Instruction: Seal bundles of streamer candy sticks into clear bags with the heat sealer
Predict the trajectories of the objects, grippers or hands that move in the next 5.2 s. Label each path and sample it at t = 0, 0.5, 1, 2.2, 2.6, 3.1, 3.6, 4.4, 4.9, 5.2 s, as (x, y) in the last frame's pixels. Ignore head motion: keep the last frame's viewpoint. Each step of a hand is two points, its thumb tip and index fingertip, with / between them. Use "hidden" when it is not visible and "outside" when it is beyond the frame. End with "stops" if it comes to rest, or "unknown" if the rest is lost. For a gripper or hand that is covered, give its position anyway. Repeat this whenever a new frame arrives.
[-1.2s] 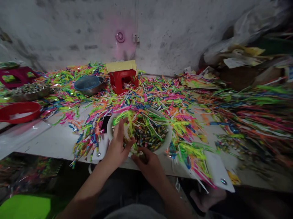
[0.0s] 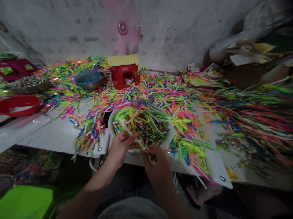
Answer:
white and yellow streamer candy stick: (133, 136) (131, 137) (127, 137) (105, 131) (109, 133) (109, 134) (111, 139) (89, 121) hidden hidden
left hand: (139, 134)/(136, 131) (137, 136)/(134, 130) (132, 138)/(132, 135) (109, 126)/(106, 125) (117, 131)/(113, 128) (117, 132)/(114, 130) (117, 137)/(117, 134) (92, 117)/(89, 112) (130, 134)/(133, 132) (132, 128)/(132, 124)
right hand: (144, 150)/(146, 153) (144, 150)/(144, 155) (134, 151)/(134, 159) (125, 150)/(122, 140) (127, 147)/(126, 145) (128, 148)/(128, 149) (125, 154)/(121, 157) (140, 137)/(144, 136) (147, 137)/(149, 136) (146, 142)/(143, 138)

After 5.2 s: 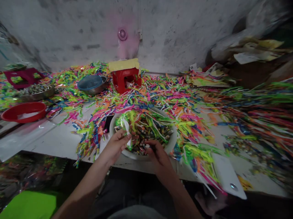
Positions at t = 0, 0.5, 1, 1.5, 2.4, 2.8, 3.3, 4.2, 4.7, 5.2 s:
white and green streamer candy stick: (127, 131) (138, 144) (130, 144) (129, 146) (95, 128) hidden hidden hidden hidden hidden
green streamer candy stick: hidden hidden hidden hidden hidden (123, 120) (115, 128) (98, 134) (102, 143) (102, 143)
left hand: (133, 134)/(133, 129) (137, 144)/(134, 135) (132, 138)/(133, 133) (130, 140)/(133, 136) (100, 121)/(100, 124) (118, 125)/(119, 118) (113, 133)/(116, 127) (96, 138)/(95, 129) unknown
right hand: (148, 148)/(145, 144) (151, 144)/(153, 145) (148, 155)/(148, 153) (146, 157)/(146, 155) (141, 143)/(141, 141) (138, 153)/(138, 147) (136, 151)/(139, 155) (137, 149)/(140, 155) (137, 149)/(141, 155) (137, 150)/(137, 153)

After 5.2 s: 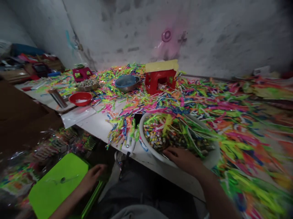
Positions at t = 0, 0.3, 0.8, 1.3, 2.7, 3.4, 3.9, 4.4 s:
white and yellow streamer candy stick: hidden hidden (165, 123) (161, 136) (159, 134) (157, 132) (125, 111) hidden
pink and white streamer candy stick: hidden hidden hidden (175, 134) (175, 134) (175, 134) (175, 134) (180, 142)
left hand: (108, 169)/(109, 169) (142, 134)/(145, 132) (167, 128)/(167, 125) (162, 135)/(166, 139) (165, 132)/(163, 123) (167, 134)/(167, 128) (130, 114)/(128, 109) (172, 144)/(170, 143)
right hand: (165, 151)/(163, 155) (165, 151)/(166, 155) (175, 146)/(170, 143) (180, 140)/(177, 139) (172, 148)/(168, 144) (168, 144)/(167, 150) (164, 150)/(168, 154) unknown

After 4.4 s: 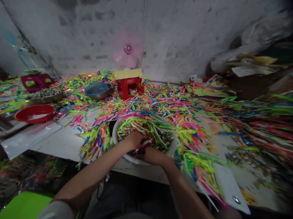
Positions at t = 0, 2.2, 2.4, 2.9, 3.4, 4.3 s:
pink and white streamer candy stick: (146, 142) (78, 164) (83, 164) (111, 161) (113, 159) (110, 163)
left hand: (144, 145)/(142, 144) (85, 152)/(88, 151) (94, 155)/(98, 155) (117, 156)/(115, 147) (117, 156)/(115, 146) (118, 161)/(115, 150)

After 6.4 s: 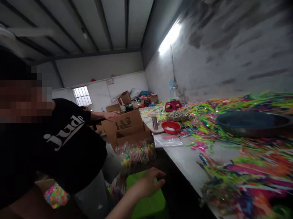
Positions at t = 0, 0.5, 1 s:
left hand: (164, 182)/(165, 176) (157, 175)/(160, 168) outside

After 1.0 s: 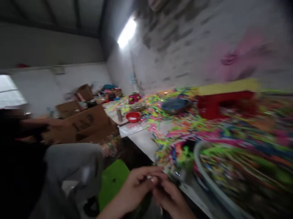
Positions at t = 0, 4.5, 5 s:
left hand: (159, 180)/(165, 173) (119, 196)/(125, 192) (121, 193)/(126, 193)

